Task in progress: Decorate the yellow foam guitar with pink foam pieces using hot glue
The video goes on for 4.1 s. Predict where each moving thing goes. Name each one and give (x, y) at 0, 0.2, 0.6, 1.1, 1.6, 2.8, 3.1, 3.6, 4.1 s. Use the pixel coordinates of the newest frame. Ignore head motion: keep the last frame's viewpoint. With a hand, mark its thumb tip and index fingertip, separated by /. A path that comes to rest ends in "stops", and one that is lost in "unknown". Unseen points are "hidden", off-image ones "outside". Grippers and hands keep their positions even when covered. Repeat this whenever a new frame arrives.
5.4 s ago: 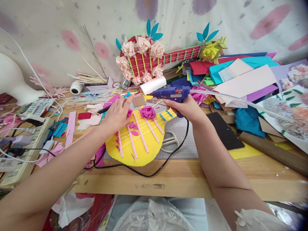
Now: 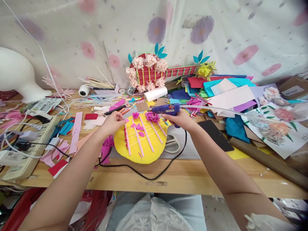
small pink foam petal: (127, 121) (128, 120) (130, 119) (132, 118) (132, 117) stops
right hand: (161, 115)/(164, 118) (161, 116)/(162, 118) (161, 112)/(164, 115) stops

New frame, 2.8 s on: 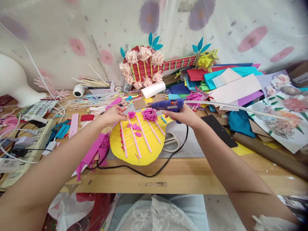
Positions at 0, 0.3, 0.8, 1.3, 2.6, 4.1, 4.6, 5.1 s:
blue hot glue gun: (170, 105) (167, 105) (168, 105) (168, 106) (167, 106) (159, 109) (150, 115) (150, 114)
small pink foam petal: (129, 125) (129, 125) (129, 125) (129, 125) (129, 125) (127, 119) (129, 121) (129, 121)
left hand: (130, 121)/(124, 112) (131, 120)/(125, 111) (133, 118)/(126, 110) (133, 116)/(127, 110) unknown
right hand: (162, 112)/(162, 109) (159, 113)/(160, 111) (159, 113)/(159, 111) (159, 113)/(160, 112) (157, 113)/(159, 112) (151, 116)/(151, 112) (144, 123)/(144, 118) (145, 122)/(144, 116)

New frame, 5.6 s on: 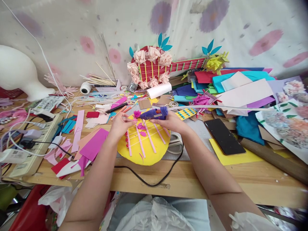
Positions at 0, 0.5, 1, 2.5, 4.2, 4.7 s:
blue hot glue gun: (157, 114) (157, 116) (205, 123) (198, 129) stops
small pink foam petal: (135, 121) (134, 120) (124, 114) (119, 111) (135, 112) hidden
left hand: (138, 122)/(128, 117) (137, 121)/(126, 116) (129, 113)/(119, 112) (122, 112)/(116, 108) (132, 115)/(135, 111) (137, 107)/(136, 109)
right hand: (151, 121)/(150, 116) (152, 123)/(150, 117) (196, 132)/(194, 126) (136, 119)/(128, 104) (139, 118)/(130, 103) (146, 113)/(138, 96)

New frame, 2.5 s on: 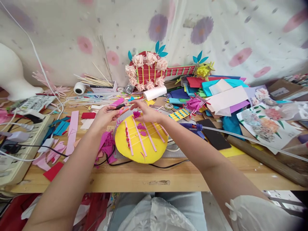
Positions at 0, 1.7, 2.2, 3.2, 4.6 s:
small pink foam petal: (121, 111) (135, 113) hidden hidden hidden
left hand: (123, 112)/(116, 108) (131, 116)/(134, 112) (136, 107)/(135, 110) unknown
right hand: (136, 119)/(128, 105) (138, 118)/(130, 103) (146, 113)/(140, 96) (159, 115)/(155, 108) (157, 120)/(153, 115)

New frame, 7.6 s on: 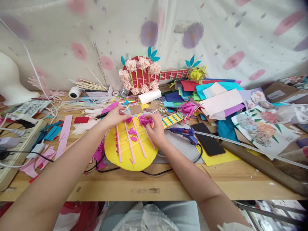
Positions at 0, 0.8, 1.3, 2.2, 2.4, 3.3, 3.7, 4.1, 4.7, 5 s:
blue hot glue gun: (184, 132) (184, 132) (184, 132) (184, 132) (184, 132) (184, 132) (186, 132) (186, 133) (172, 117) (145, 118)
small pink foam petal: (134, 139) (134, 139) (134, 139) (125, 130) (125, 129) (122, 129) (121, 129) (121, 130) (114, 127) (114, 125)
left hand: (132, 117)/(126, 110) (129, 115)/(124, 111) (119, 120)/(116, 117) (127, 129)/(127, 119) (125, 129)/(124, 119) (123, 128)/(117, 124) (122, 130)/(117, 124) (122, 131)/(116, 123) (116, 126)/(111, 121) (116, 123)/(110, 120)
right hand: (150, 124)/(145, 120) (150, 123)/(146, 118) (140, 131)/(141, 132) (127, 130)/(128, 126) (124, 130)/(126, 125) (181, 150)/(188, 153) (187, 139)/(194, 137) (181, 137)/(182, 135) (166, 122)/(166, 126) (139, 126)/(142, 124)

